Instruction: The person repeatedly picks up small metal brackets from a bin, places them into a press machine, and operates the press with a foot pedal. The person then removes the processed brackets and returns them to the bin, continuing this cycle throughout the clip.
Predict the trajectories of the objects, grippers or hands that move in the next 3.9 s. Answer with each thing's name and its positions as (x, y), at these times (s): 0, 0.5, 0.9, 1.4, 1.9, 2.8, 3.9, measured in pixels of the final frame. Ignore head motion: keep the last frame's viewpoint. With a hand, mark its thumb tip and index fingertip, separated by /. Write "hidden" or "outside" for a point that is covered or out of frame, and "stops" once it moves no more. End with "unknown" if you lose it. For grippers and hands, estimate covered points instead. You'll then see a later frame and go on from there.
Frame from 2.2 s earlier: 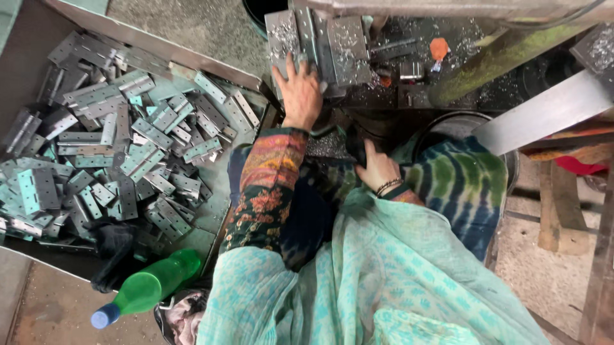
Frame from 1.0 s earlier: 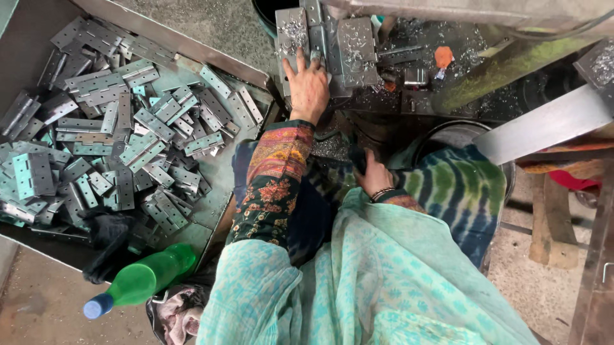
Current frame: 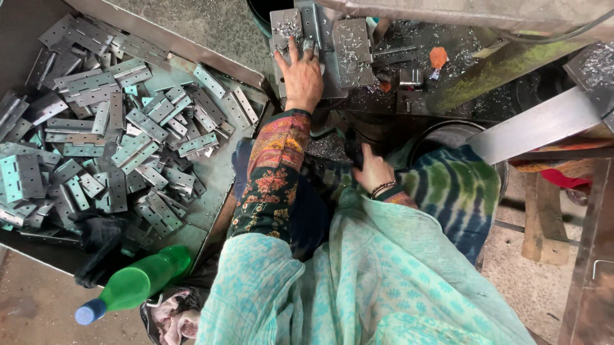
steel butt hinge: (315, 29) (315, 30) (323, 71) (323, 73) (350, 77) (322, 74) (320, 57)
bent press lever with black grip: (353, 151) (355, 154) (357, 143) (361, 135) (358, 139) (345, 121) (354, 159)
left hand: (311, 72)/(312, 59) (311, 70)/(312, 56) (321, 99)/(320, 89) (320, 89)/(323, 75) (332, 75)/(331, 68) (324, 96)/(317, 84) (319, 86)/(316, 76)
right hand: (353, 170)/(366, 144) (352, 170)/(365, 145) (358, 163)/(368, 137) (356, 145)/(373, 118) (362, 91)/(357, 85) (343, 128)/(347, 103) (351, 168)/(365, 148)

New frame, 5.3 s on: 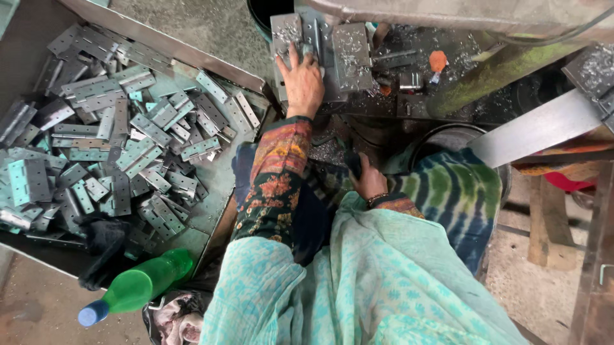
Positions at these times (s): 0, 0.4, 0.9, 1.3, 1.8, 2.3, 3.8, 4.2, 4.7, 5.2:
steel butt hinge: (242, 113) (242, 113) (242, 113) (242, 113) (245, 95) (232, 123) (321, 84) (321, 78) (321, 62) (323, 61)
bent press lever with black grip: (352, 162) (354, 154) (352, 162) (359, 150) (356, 146) (359, 148) (352, 148) (352, 153) (354, 156) (354, 166)
left hand: (315, 73)/(314, 64) (318, 82)/(315, 72) (325, 76)/(316, 65) (277, 80)/(270, 66) (256, 111)/(244, 100) (230, 120)/(224, 107) (320, 104)/(328, 85) (329, 95)/(331, 81) (324, 94)/(330, 82) (324, 94)/(332, 76)
right hand: (350, 172)/(362, 149) (355, 174)/(366, 148) (350, 175)/(362, 152) (355, 165)/(367, 139) (356, 163)/(367, 136) (359, 163)/(370, 138) (355, 171)/(366, 141) (356, 175)/(367, 147) (355, 172)/(365, 147) (350, 177)/(362, 156)

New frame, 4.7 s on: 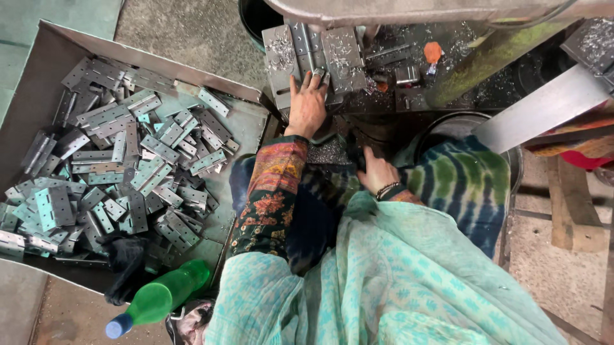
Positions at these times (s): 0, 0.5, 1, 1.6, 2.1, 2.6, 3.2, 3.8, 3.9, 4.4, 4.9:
steel butt hinge: (313, 67) (314, 66) (308, 61) (311, 61) (312, 62) (310, 55) (307, 49) (308, 52) (308, 47) stops
left hand: (319, 98)/(324, 85) (319, 97)/(325, 79) (319, 90)/(311, 82) (315, 89)/(311, 79) (314, 88)/(309, 79) (314, 88)/(311, 81) (307, 81)/(305, 67) (319, 85)/(309, 76) (317, 84)/(309, 75) (309, 86)/(308, 73) (313, 80)/(310, 70)

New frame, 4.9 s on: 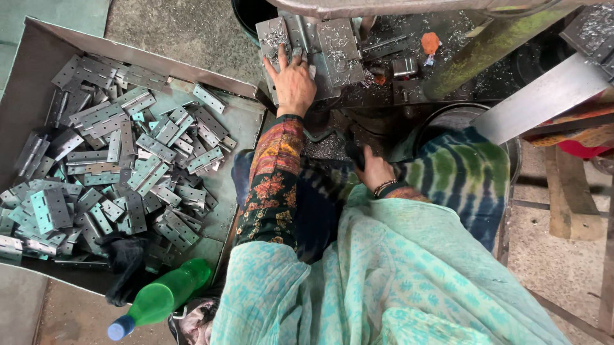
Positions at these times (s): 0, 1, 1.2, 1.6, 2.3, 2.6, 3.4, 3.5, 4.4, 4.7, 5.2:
steel butt hinge: (303, 36) (309, 77) (307, 76) (302, 76) (333, 77) (320, 76) (312, 66) (311, 66) (314, 62) (310, 54) (309, 49)
bent press lever with black grip: (355, 154) (351, 139) (351, 137) (358, 135) (360, 141) (359, 145) (356, 152) (357, 152) (355, 145) (358, 156) (357, 151)
left hand: (307, 72)/(304, 62) (310, 104)/(310, 98) (307, 105)/(305, 93) (299, 93)/(302, 75) (302, 80)/(295, 63) (306, 91)/(304, 75) (318, 92)/(312, 87) (317, 93)/(312, 89) (318, 86)/(311, 83) (314, 84)/(310, 74) (307, 74)/(306, 66)
right hand: (355, 167)/(364, 146) (355, 157)/(363, 138) (353, 157)/(363, 138) (350, 143)/(364, 129) (356, 88)/(358, 77) (334, 112)/(325, 96) (358, 170)/(366, 145) (358, 168)/(366, 143) (360, 165)/(370, 145) stops

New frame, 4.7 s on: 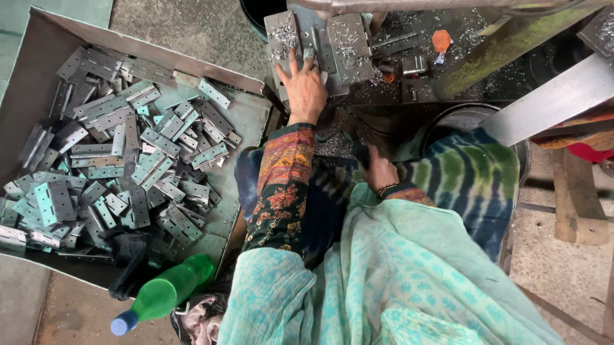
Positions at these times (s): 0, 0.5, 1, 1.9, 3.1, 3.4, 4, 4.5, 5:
steel butt hinge: (317, 48) (315, 43) (317, 36) (309, 35) (308, 22) stops
steel butt hinge: hidden hidden hidden hidden (234, 158) (230, 148) (300, 69) (317, 73) (317, 63)
left hand: (319, 79)/(315, 69) (313, 69)/(312, 60) (319, 76)/(316, 65) (305, 69)/(297, 55) (237, 171)/(233, 158) (232, 152)/(217, 141) (323, 99)/(321, 80) (323, 99)/(314, 78) (320, 81)/(314, 76)
right hand: (360, 167)/(373, 147) (363, 165)/(374, 142) (362, 162)/(375, 141) (361, 160)/(371, 137) stops

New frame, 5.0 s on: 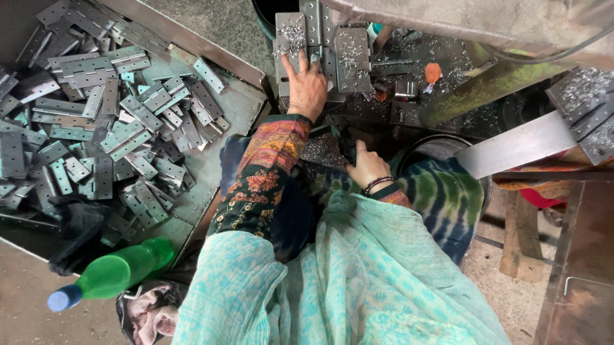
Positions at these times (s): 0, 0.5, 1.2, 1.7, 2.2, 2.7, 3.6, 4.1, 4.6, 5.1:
steel butt hinge: (321, 63) (321, 59) (324, 46) (323, 42) (322, 33) (323, 29) (322, 72) (362, 84) (324, 78) (324, 66)
bent press lever with black grip: (347, 147) (346, 163) (348, 160) (346, 166) (350, 152) (348, 157) (351, 147) (353, 150) stops
left hand: (322, 81)/(316, 76) (331, 85)/(315, 85) (320, 75)/(318, 65) (316, 74)/(315, 63) (323, 71)/(318, 62) (318, 65)/(317, 51) (316, 96)/(322, 78) (338, 84)/(341, 78) (317, 97)/(318, 78) (321, 87)/(316, 89)
right hand: (348, 167)/(361, 140) (339, 175)/(355, 154) (342, 170)/(356, 151) (340, 174)/(356, 152) (350, 170)/(363, 145) (346, 171)/(360, 147) (347, 158)/(362, 139) (369, 99)/(375, 88) (335, 114)/(335, 90) (351, 167)/(358, 144)

